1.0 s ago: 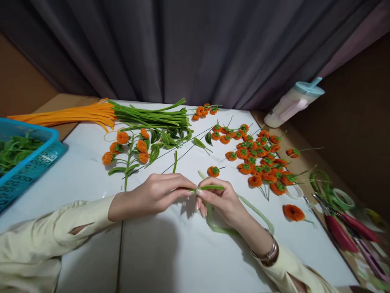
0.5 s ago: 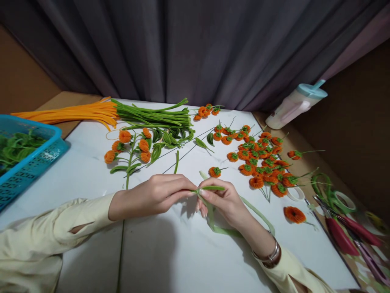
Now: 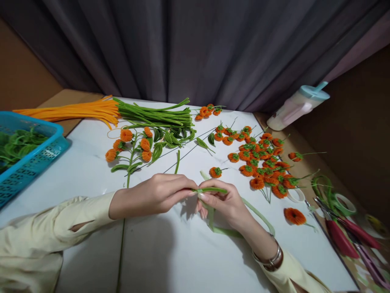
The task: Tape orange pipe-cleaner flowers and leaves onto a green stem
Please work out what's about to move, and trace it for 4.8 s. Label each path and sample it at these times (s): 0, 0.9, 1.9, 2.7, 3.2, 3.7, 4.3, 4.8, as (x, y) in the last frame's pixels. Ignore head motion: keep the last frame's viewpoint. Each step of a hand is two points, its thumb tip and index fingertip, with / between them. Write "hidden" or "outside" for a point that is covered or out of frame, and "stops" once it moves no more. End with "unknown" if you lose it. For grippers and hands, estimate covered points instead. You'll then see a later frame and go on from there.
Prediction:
left hand: (192, 193)/(199, 192) (191, 197)/(199, 198) (192, 197)/(198, 197) (185, 194)/(197, 195) (184, 194)/(194, 198) (186, 197)/(193, 201) (189, 200)/(193, 203) (182, 198)/(183, 205)

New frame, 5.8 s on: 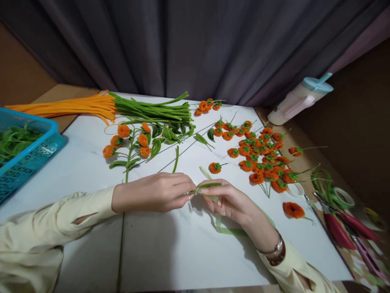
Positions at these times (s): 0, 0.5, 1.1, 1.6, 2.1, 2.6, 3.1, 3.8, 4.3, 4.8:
left hand: (190, 196)/(195, 194) (185, 191)/(189, 196) (184, 192)/(188, 196) (187, 193)/(192, 195) (188, 192)/(193, 193) (187, 192)/(193, 195) (189, 188)/(195, 187) (191, 188)/(197, 186) (191, 191)/(198, 188) (190, 192)/(199, 188)
right hand: (198, 190)/(202, 196) (198, 191)/(203, 196) (196, 193)/(199, 197) (196, 192)/(196, 196) (196, 191)/(196, 198) (196, 192)/(197, 189) (195, 189)/(197, 192) (197, 190)/(197, 195) (198, 193)/(196, 195) (197, 192)/(197, 198)

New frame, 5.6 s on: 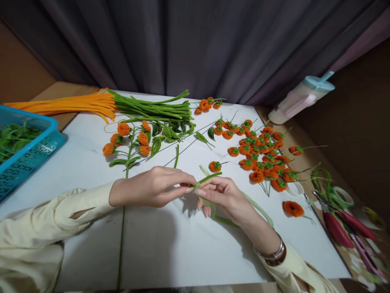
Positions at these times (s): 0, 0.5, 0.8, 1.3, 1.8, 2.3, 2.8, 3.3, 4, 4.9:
green pipe-cleaner leaf: (206, 179) (206, 180) (208, 182) (210, 192) (209, 190) (206, 172) (200, 156) (204, 127) (214, 132) (213, 132)
pale green floral tape strip: (224, 221) (224, 221) (224, 223) (224, 223) (224, 223) (228, 221) (239, 203) (247, 209) (237, 213) (229, 207)
left hand: (190, 190)/(197, 188) (191, 189)/(197, 187) (191, 189)/(197, 188) (191, 196)/(194, 197) (192, 195)/(194, 191) (193, 174)/(193, 172) (190, 154)/(189, 155) (194, 127)/(191, 126) (190, 150)/(194, 137) (186, 153)/(200, 145)
right hand: (198, 192)/(197, 193) (198, 192)/(198, 196) (199, 189)/(199, 190) (197, 198)/(200, 197) (197, 197)/(200, 194) (210, 181)/(215, 162) (205, 160)/(205, 159) (223, 132)/(230, 117) (206, 149)/(207, 153) (201, 151)/(203, 156)

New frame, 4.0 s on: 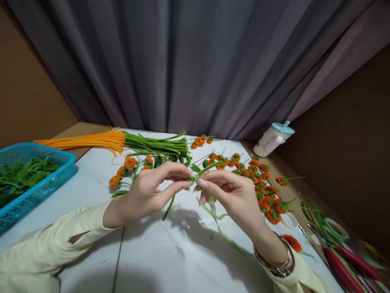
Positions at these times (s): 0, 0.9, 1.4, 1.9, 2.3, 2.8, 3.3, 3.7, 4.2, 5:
green pipe-cleaner leaf: (204, 171) (203, 171) (205, 172) (211, 180) (214, 181) (216, 187) (214, 188) (211, 182) (210, 183) (198, 196)
left hand: (187, 184)/(190, 175) (185, 186)/(194, 180) (186, 186)/(197, 184) (186, 189)/(199, 186) (185, 190)/(199, 188) (191, 191)/(198, 190) (189, 193)/(195, 193) (187, 186)/(195, 188) (190, 188)/(192, 189) (191, 199)/(191, 200)
right hand: (199, 184)/(200, 187) (195, 185)/(197, 188) (197, 186)/(200, 184) (198, 189)/(202, 185) (198, 188)/(203, 186) (200, 193)/(201, 190) (199, 195)/(199, 191) (197, 189)/(199, 187) (197, 191)/(197, 188) (204, 199)/(197, 201)

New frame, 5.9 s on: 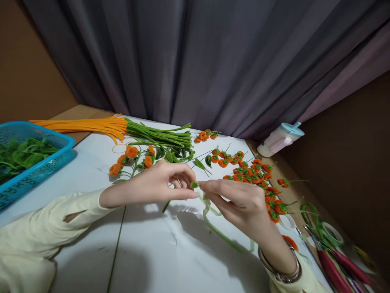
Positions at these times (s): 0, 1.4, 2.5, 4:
green pipe-cleaner leaf: (196, 186) (207, 196) hidden (195, 184)
left hand: (197, 193)/(196, 188) (191, 197)/(194, 196) (195, 194)/(195, 197) (198, 188)/(193, 188)
right hand: (208, 190)/(198, 192) (200, 196)/(192, 200) (207, 198)/(196, 196) (203, 187)/(196, 188)

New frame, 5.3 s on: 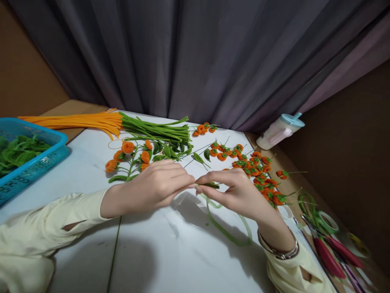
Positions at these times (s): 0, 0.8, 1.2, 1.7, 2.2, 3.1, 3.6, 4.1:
left hand: (191, 187)/(191, 189) (193, 183)/(190, 183) (192, 180)/(186, 192) (192, 185)/(187, 186) (181, 180)/(186, 189) (188, 183)/(185, 196) (188, 185)/(183, 191) (186, 191)/(178, 198)

